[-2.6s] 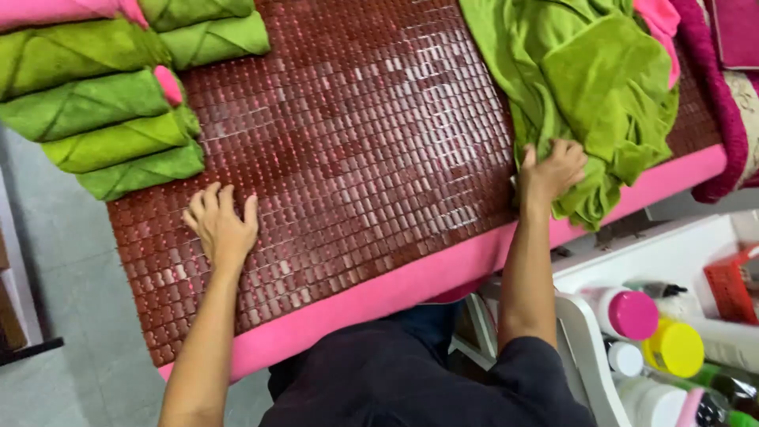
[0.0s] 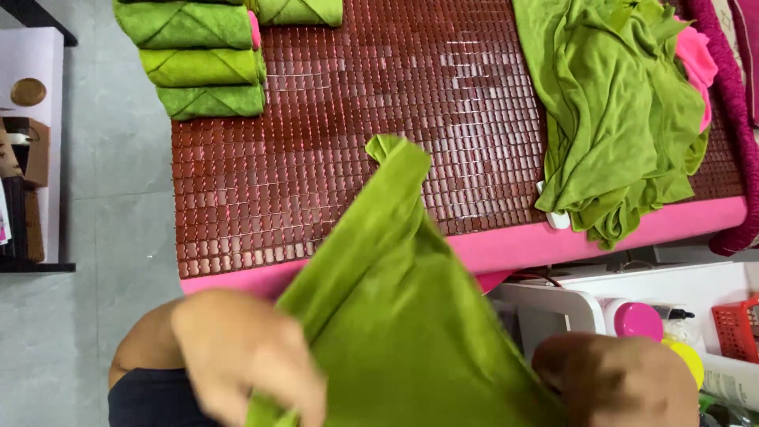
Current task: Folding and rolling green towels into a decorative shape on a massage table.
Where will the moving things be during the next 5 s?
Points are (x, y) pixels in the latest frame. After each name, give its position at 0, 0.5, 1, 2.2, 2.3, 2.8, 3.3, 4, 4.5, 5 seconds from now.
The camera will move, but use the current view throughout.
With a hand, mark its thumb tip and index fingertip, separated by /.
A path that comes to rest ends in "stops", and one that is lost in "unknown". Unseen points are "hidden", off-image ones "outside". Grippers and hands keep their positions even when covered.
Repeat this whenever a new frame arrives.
green towel: (397, 326) (434, 55) (504, 2) (410, 110) (411, 109) (411, 110) (411, 110) (403, 101) stops
left hand: (285, 404)/(290, 396) (357, 27)/(378, 33) outside/(348, 6) (342, 227)/(332, 221) (369, 190)/(362, 177) (353, 198)/(329, 165) (368, 259)/(365, 215) (316, 247)/(315, 238) (320, 243)/(327, 236) (322, 243)/(324, 239)

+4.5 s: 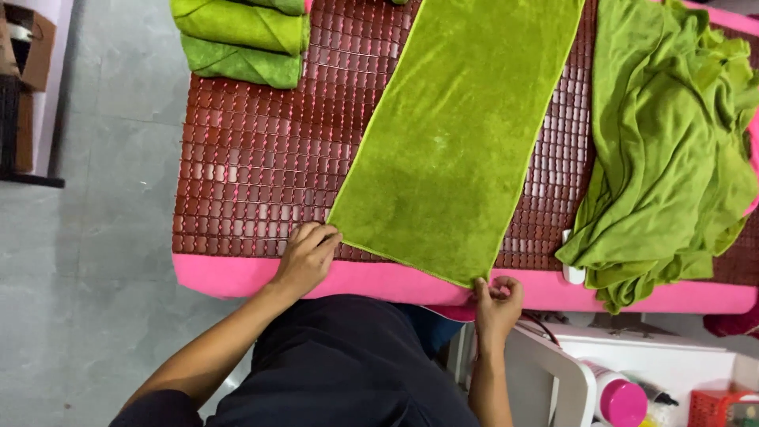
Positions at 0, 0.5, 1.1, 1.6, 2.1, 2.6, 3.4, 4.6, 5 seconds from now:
green towel: (460, 113) (459, 115) (457, 78) (464, 68) (468, 75) (466, 89) (466, 89) (466, 89) (460, 99)
left hand: (332, 242)/(341, 238) (334, 244)/(338, 240) (334, 226)/(329, 230) (324, 217)/(318, 225) (351, 199)/(356, 172) (433, 132)/(419, 85) (379, 229)/(363, 182) (346, 217)/(328, 183) (332, 222)/(323, 222)
right hand: (481, 280)/(497, 278) (479, 289)/(484, 280) (483, 106)/(486, 107) (390, 69)/(397, 68) (415, 97)/(416, 96) (494, 136)/(519, 124) (371, 105)/(376, 70) (521, 148)/(533, 130) (519, 150)/(514, 148)

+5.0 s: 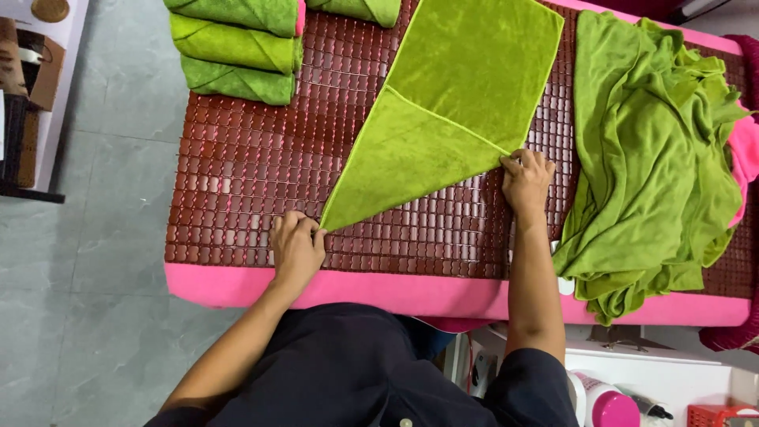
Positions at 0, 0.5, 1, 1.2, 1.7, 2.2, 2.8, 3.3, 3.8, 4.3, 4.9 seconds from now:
green towel: (448, 116) (447, 112) (446, 115) (421, 135) (379, 188) (380, 188) (383, 188) (366, 169) (353, 163) (349, 160) (360, 158)
left hand: (324, 233)/(317, 233) (316, 223)/(307, 218) (299, 220)/(299, 217) (232, 201)/(236, 197) (239, 218)/(237, 217) (388, 287)/(386, 287) (389, 292)/(390, 287) (366, 218)/(369, 221) (315, 140)/(315, 148) (298, 140)/(304, 147) (346, 159)/(339, 138)
right hand: (507, 164)/(502, 163) (510, 163)/(505, 158) (506, 166)/(509, 161) (476, 202)/(477, 196) (436, 243)/(433, 247) (534, 185)/(539, 190) (541, 204)/(543, 191) (555, 140)/(552, 139) (471, 59)/(473, 60) (466, 54)/(468, 59) (432, 87)/(438, 74)

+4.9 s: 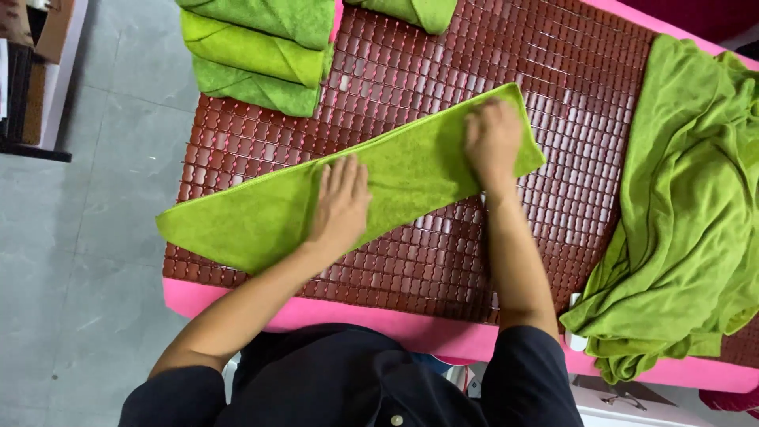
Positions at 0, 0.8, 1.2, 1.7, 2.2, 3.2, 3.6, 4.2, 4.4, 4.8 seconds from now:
green towel: (379, 184) (374, 182) (374, 182) (374, 182) (374, 182) (358, 188) (373, 215) (370, 256) (381, 297) (385, 226)
left hand: (364, 197)/(359, 171) (384, 255)/(362, 173) (360, 250)/(365, 243) (377, 217)/(355, 171) (331, 224)/(310, 187) (294, 279)/(308, 268) (269, 277)/(288, 272) (251, 289)/(263, 286) (228, 269)/(230, 264) (292, 175)/(282, 168)
right hand: (471, 116)/(481, 103) (468, 164)/(495, 141) (496, 148)/(520, 128) (438, 148)/(458, 119) (501, 138)/(517, 112) (524, 173)/(522, 160) (533, 251)/(528, 246) (542, 320)/(540, 317) (593, 343)/(588, 338) (558, 226)/(569, 223)

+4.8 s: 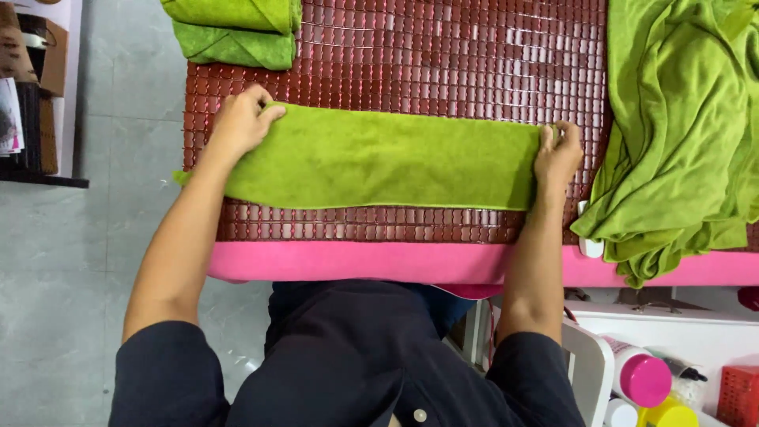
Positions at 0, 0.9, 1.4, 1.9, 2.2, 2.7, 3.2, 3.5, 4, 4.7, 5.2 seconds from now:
green towel: (379, 160) (378, 164) (378, 164) (378, 164) (376, 163) (344, 161) (336, 160) (337, 160) (333, 160) stops
left hand: (283, 122)/(273, 118) (291, 147)/(275, 140) (339, 169)/(306, 129) (216, 170)/(175, 151) (421, 180)/(425, 164) (427, 118)/(411, 109) (396, 129)/(409, 107) (418, 195)/(420, 145) (412, 210)/(419, 143) (408, 212)/(411, 136) (378, 199)/(364, 141)
right hand: (547, 128)/(557, 123) (483, 153)/(481, 153) (495, 151)/(513, 124) (530, 175)/(562, 172) (525, 181)/(555, 179) (430, 175)/(422, 168) (391, 191)/(391, 179) (465, 137)/(463, 109) (456, 136)/(451, 108) (416, 177)/(450, 133) (412, 176)/(447, 122)

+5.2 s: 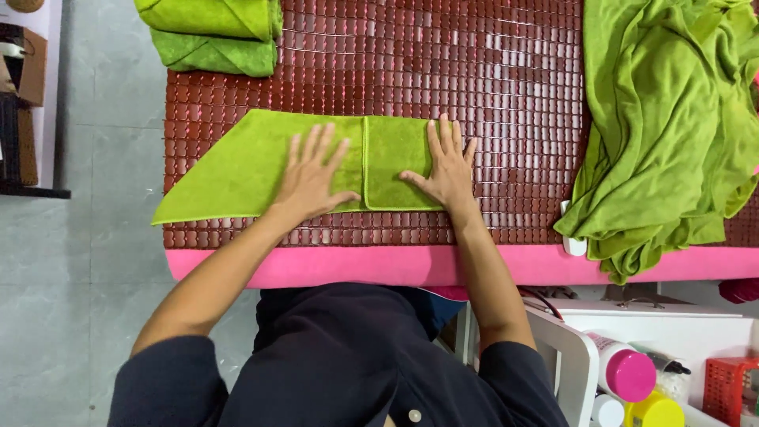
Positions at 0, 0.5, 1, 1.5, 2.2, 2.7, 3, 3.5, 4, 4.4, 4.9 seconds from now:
green towel: (314, 166) (314, 166) (318, 165) (357, 199) (507, 96) (492, 115) (472, 140) (469, 146) stops
left hand: (360, 199)/(346, 141) (191, 183)/(145, 170) (269, 120)/(268, 111) (302, 154)/(304, 152) (459, 194)/(470, 179) (414, 207)/(421, 200) (386, 233)/(399, 217) (388, 229)/(399, 219) (398, 200)/(402, 197) (398, 217)/(403, 209) (409, 186)/(412, 185)
right hand: (394, 175)/(427, 121) (423, 158)/(451, 131) (436, 166)/(442, 141) (477, 223)/(476, 194) (497, 221)/(506, 199) (475, 227)/(472, 222) (440, 259)/(453, 239) (457, 250)/(453, 240) (466, 228)/(468, 220) (445, 241)/(459, 226) (474, 214)/(470, 223)

